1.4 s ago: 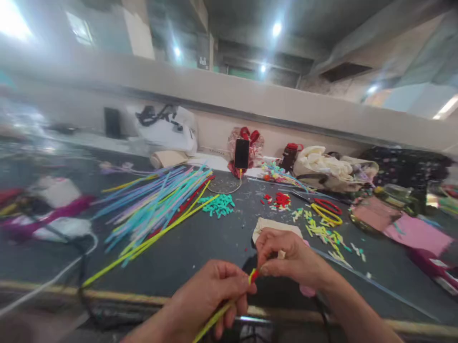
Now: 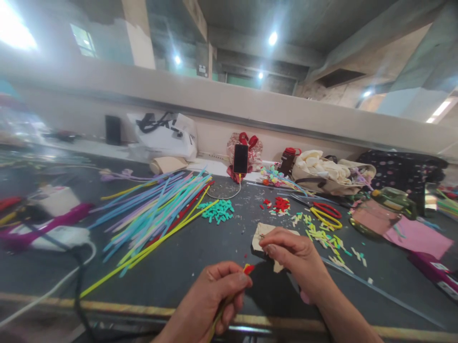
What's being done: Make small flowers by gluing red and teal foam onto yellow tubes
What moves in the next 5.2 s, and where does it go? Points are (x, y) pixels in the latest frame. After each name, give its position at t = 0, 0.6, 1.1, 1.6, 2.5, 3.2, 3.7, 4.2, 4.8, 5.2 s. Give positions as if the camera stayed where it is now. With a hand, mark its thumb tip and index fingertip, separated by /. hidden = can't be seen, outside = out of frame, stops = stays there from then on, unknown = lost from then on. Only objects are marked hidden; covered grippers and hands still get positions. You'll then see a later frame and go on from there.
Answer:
yellow pipe-cleaner tube: (218, 319) (247, 273) (247, 272) (229, 286) (227, 279) (231, 278) (227, 280) (228, 277) (223, 284) (242, 264)
small red foam petal: (249, 270) (251, 271) (251, 270) (239, 253) (236, 250) (238, 254) (237, 253) (235, 254) (240, 250) (243, 258)
left hand: (247, 274)/(247, 289) (251, 274)/(249, 290) (253, 271)/(251, 289) (241, 263)/(242, 272) (235, 259)/(240, 268) (236, 264)/(238, 282) (232, 257)/(235, 281) (233, 258)/(237, 277) (237, 256)/(239, 275) (244, 262)/(243, 282)
right hand: (265, 249)/(259, 250) (259, 271)/(250, 270) (259, 272)/(249, 272) (261, 262)/(261, 275) (242, 187)/(233, 183) (240, 273)/(229, 254) (249, 260)/(236, 249) (246, 262)/(230, 253) (247, 249)/(241, 241) (244, 253)/(245, 262)

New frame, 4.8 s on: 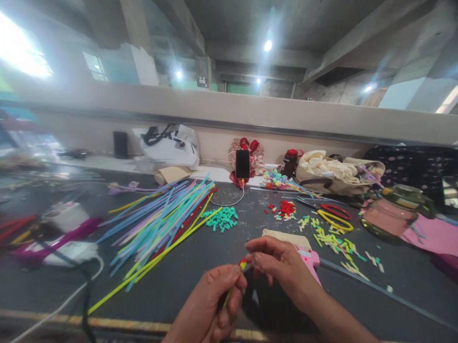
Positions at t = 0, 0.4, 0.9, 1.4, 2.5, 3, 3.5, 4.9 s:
yellow pipe-cleaner tube: (228, 298) (247, 275) (217, 317) (219, 304) (245, 260) (233, 272) (247, 255) (237, 245)
small red foam petal: (245, 260) (248, 269) (246, 271) (237, 256) (255, 252) (253, 248) (255, 246) (250, 218)
left hand: (242, 267)/(245, 287) (249, 273)/(249, 295) (245, 276)/(239, 289) (241, 273)/(231, 272) (244, 263)/(235, 246) (239, 260)/(239, 244) (251, 262)/(248, 273) (255, 232)/(256, 245)
right hand: (252, 259)/(245, 251) (248, 263)/(250, 272) (247, 263)/(248, 273) (253, 261)/(249, 267) (247, 264)/(244, 262) (245, 258)/(241, 260) (248, 255)/(243, 263) (278, 205)/(277, 205)

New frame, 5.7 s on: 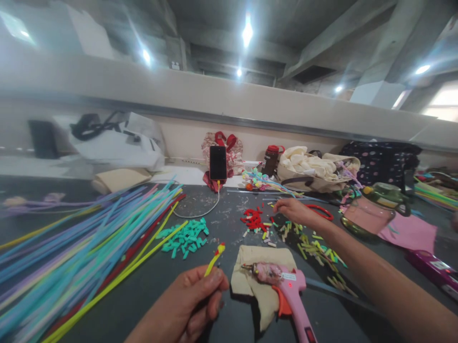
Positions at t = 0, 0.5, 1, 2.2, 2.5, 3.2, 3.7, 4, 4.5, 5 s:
yellow pipe-cleaner tube: (209, 272) (207, 270) (200, 280) outside outside outside outside outside outside outside
small red foam petal: (222, 246) (221, 245) (218, 242) (195, 241) (198, 241) (199, 246) (213, 257) (204, 248) (210, 253) (196, 241)
small red foam piece: hidden hidden hidden (212, 268) (213, 269) (218, 286) (224, 307) (221, 291) (223, 303) (213, 264)
left hand: (226, 268)/(227, 290) (224, 269)/(225, 290) (221, 265)/(222, 284) (205, 269)/(201, 290) (208, 271)/(204, 286) (210, 294)/(205, 296) (218, 331)/(213, 328) (215, 304)/(207, 317) (220, 316)/(210, 323) (206, 272)/(208, 279)
right hand: (274, 212)/(274, 213) (264, 205)/(262, 202) (265, 205)/(266, 210) (236, 301)/(228, 305) (228, 329)/(211, 338) (215, 300)/(215, 306) (222, 318)/(224, 320) (221, 294)/(215, 306) (218, 314)/(223, 326) (249, 262)/(261, 303)

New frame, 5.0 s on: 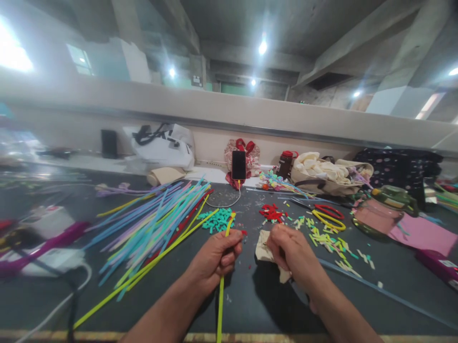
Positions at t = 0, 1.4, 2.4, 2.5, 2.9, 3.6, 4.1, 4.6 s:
small red foam petal: (234, 214) (244, 221) (244, 215) (244, 214) (246, 216) (252, 223) stops
small red foam piece: (244, 233) (253, 248) (244, 263) stops
left hand: (242, 234)/(243, 240) (254, 248)/(250, 250) (240, 233)/(241, 238) (239, 233)/(241, 237) (242, 236)/(243, 239) (247, 239)/(247, 244) stops
right hand: (272, 228)/(281, 252) (258, 250)/(256, 256) (253, 262)/(241, 266) (253, 260)/(241, 264) (283, 235)/(283, 246) (336, 265)/(332, 267) (326, 272)/(324, 281) (315, 263)/(323, 292)

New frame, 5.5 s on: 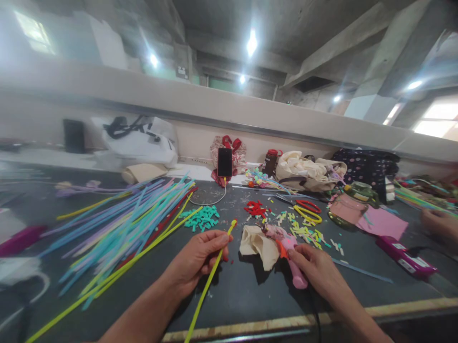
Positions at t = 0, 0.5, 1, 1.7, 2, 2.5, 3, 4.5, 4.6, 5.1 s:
yellow pipe-cleaner tube: (208, 282) (226, 294) (230, 292) (230, 272) (231, 268) (241, 270) (244, 270) stops
pink hot glue gun: (288, 248) (290, 241) (298, 234) (308, 229) (299, 235) (299, 246) (293, 249) stops
small red foam petal: (235, 221) (265, 255) (261, 239) (257, 221) (242, 212) stops
beige cloth pad: (259, 246) (259, 246) (265, 238) (262, 246) stops
left hand: (231, 237)/(231, 243) (253, 262)/(254, 270) (263, 271)/(257, 279) (251, 234)/(251, 245) (242, 227)/(244, 233) (244, 232)/(239, 240) (247, 233)/(241, 241) stops
right hand: (291, 251)/(293, 265) (291, 243)/(291, 253) (302, 235)/(300, 244) (307, 234)/(293, 229) (294, 244)/(283, 235) (292, 255)/(280, 250) (284, 258)/(273, 263) (280, 261)/(271, 269) stops

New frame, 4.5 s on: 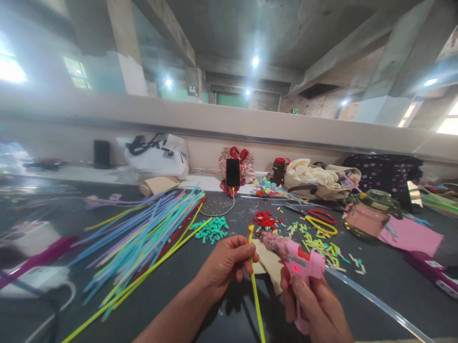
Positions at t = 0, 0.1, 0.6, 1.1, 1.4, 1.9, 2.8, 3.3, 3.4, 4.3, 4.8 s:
yellow pipe-cleaner tube: (255, 288) (255, 288) (254, 287) (254, 289) (251, 290) (225, 297) (211, 313) (203, 311) (206, 311) (224, 310) (222, 312)
pink hot glue gun: (300, 265) (301, 265) (301, 264) (301, 267) (310, 260) (285, 256) (257, 244) stops
small red foam petal: (253, 227) (253, 227) (253, 227) (253, 226) (247, 221) (223, 221) (226, 241) (237, 250) (237, 248) (244, 251) (251, 260)
small red foam piece: hidden hidden hidden hidden hidden (234, 274) (227, 271) (235, 267) (237, 269) (243, 271) (260, 266)
left hand: (257, 246)/(251, 254) (257, 246)/(252, 254) (258, 247)/(251, 254) (256, 246)/(252, 253) (251, 239)/(247, 246) (228, 242)/(224, 249) (225, 263)/(220, 277) (228, 267)/(229, 275) (231, 266)/(230, 275) (243, 272)/(238, 281) (246, 276)/(241, 289)
right hand: (292, 277)/(283, 285) (294, 277)/(284, 286) (293, 275)/(284, 287) (293, 279)/(285, 291) (306, 265)/(304, 272) (284, 263)/(285, 268) (239, 271)/(238, 275) (248, 269)/(249, 272) (249, 271)/(250, 275) (247, 275)/(248, 276) (268, 268)/(266, 277)

